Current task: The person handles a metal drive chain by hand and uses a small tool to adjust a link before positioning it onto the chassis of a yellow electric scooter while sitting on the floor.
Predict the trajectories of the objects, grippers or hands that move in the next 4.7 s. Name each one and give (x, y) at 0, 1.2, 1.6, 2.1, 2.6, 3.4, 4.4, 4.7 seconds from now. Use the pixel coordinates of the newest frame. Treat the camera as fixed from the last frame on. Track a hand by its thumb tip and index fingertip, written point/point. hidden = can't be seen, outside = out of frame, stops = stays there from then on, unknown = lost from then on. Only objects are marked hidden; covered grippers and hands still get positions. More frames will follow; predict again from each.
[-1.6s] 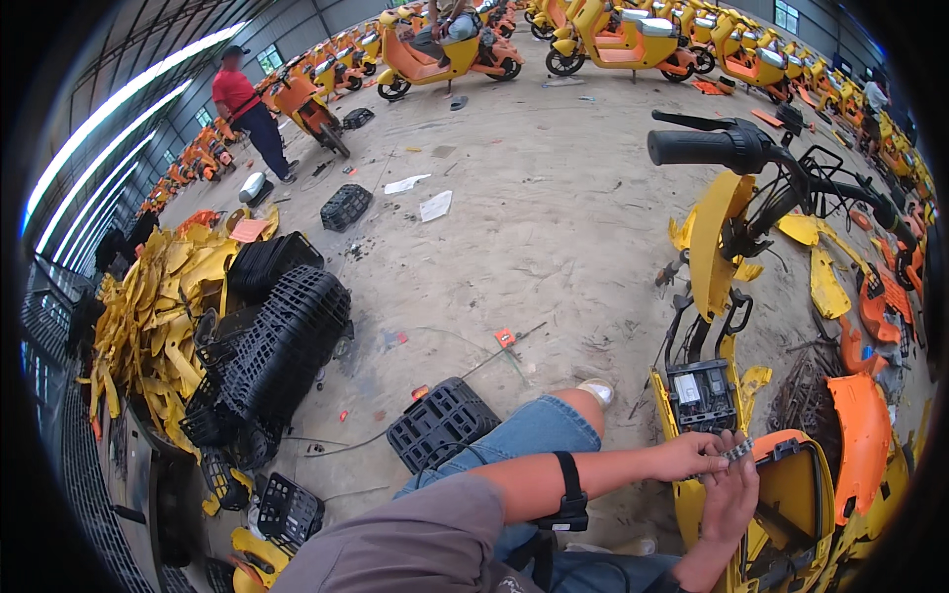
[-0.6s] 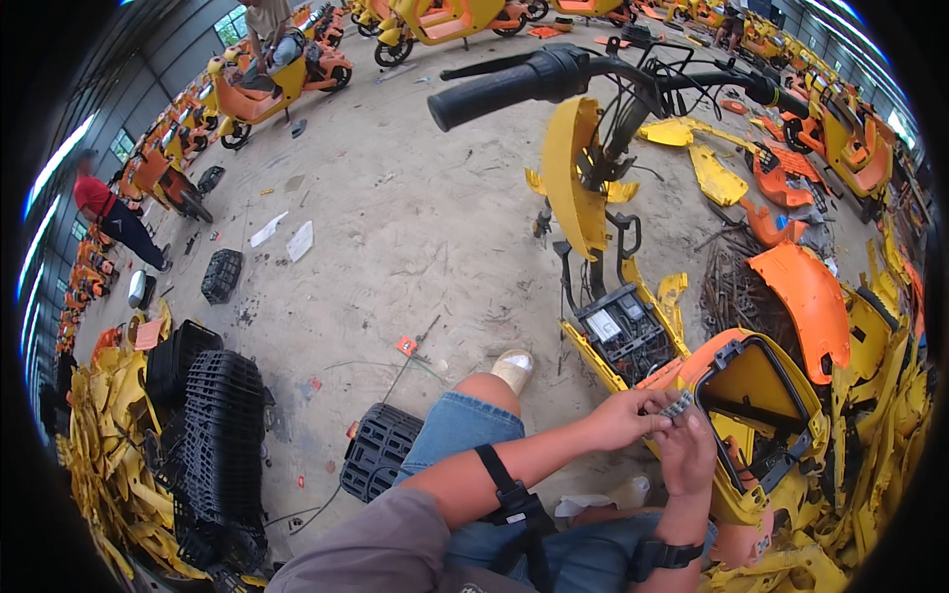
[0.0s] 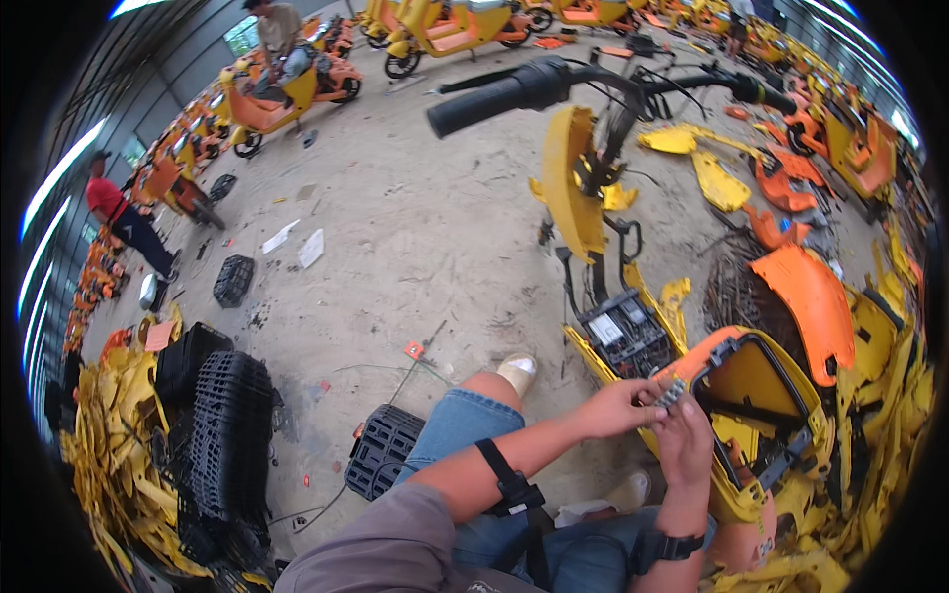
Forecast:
metal drive chain: (672, 394) (642, 398) (638, 399) (633, 396) (644, 397) (657, 399) (640, 403) (642, 404)
left hand: (662, 415)/(665, 407) (629, 422)/(631, 404) (627, 423)/(635, 404) (623, 420)/(627, 407) (633, 420)/(632, 405) (649, 417)/(652, 390) (641, 422)/(650, 390) (641, 422)/(651, 391)
right hand: (689, 406)/(665, 382) (657, 405)/(634, 392) (652, 406)/(630, 397) (643, 408)/(624, 401) (656, 410)/(639, 395) (667, 404)/(651, 389) (648, 408)/(634, 403) (651, 409)/(637, 406)

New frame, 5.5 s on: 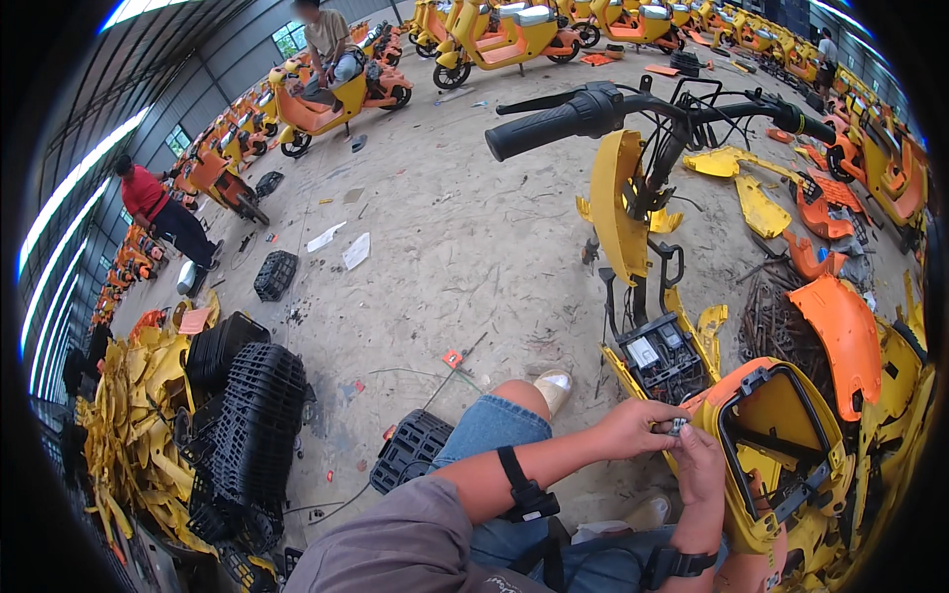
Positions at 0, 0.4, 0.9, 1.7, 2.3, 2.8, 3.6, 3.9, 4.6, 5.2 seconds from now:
metal drive chain: (675, 427) (676, 423) (674, 417) (682, 428) (681, 425) (675, 418) (674, 417) (669, 417) (656, 413) (668, 411)
left hand: (674, 444)/(685, 414) (669, 440)/(683, 413) (667, 429)/(676, 410) (674, 444)/(681, 416) (672, 438)/(676, 416) (671, 429)/(675, 411) (667, 428)/(674, 408) (659, 428)/(669, 407) (646, 420)/(657, 408) (667, 422)/(671, 407)
right hand: (687, 428)/(671, 427) (685, 426)/(676, 424) (677, 423)/(674, 422) (701, 420)/(699, 418) (694, 421)/(692, 418) (684, 424)/(683, 420) (679, 425)/(679, 418) (671, 429)/(671, 421) (659, 422)/(663, 410) (675, 416)/(678, 411)

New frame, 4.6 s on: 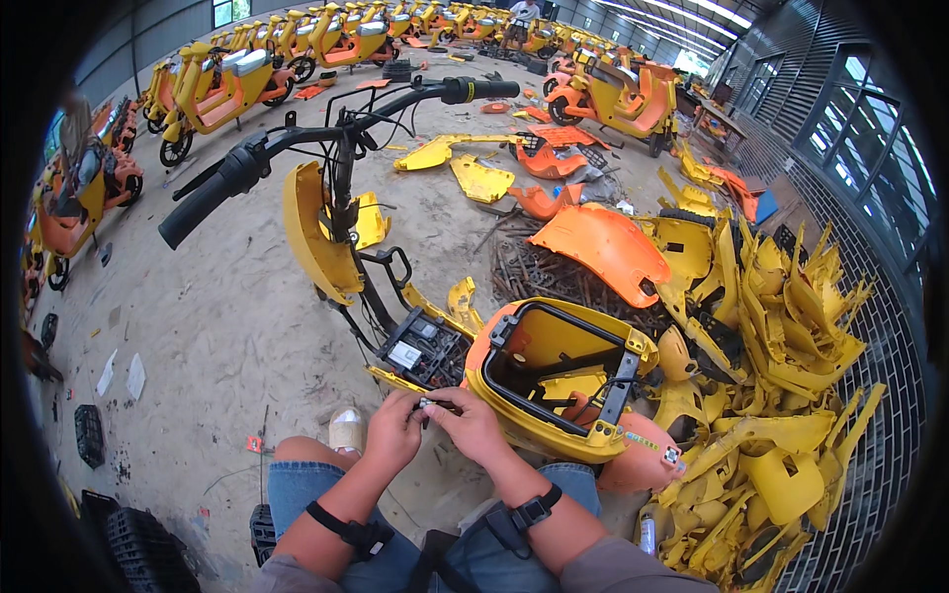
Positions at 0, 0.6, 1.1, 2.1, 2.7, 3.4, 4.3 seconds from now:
metal drive chain: (424, 403) (433, 396) (427, 395) (418, 357) (431, 397) (438, 430) (436, 416)
left hand: (421, 413)/(423, 398) (439, 406)/(434, 391) (426, 406)/(422, 391) (213, 349)/(197, 316) (223, 217)/(202, 174) (215, 211)/(210, 196) (225, 204)/(219, 193)
right hand: (431, 409)/(430, 397) (440, 397)/(441, 392) (440, 396)/(438, 382) (422, 385)/(421, 366) (441, 374)/(435, 376) (437, 414)/(432, 415) (434, 388)/(425, 394)

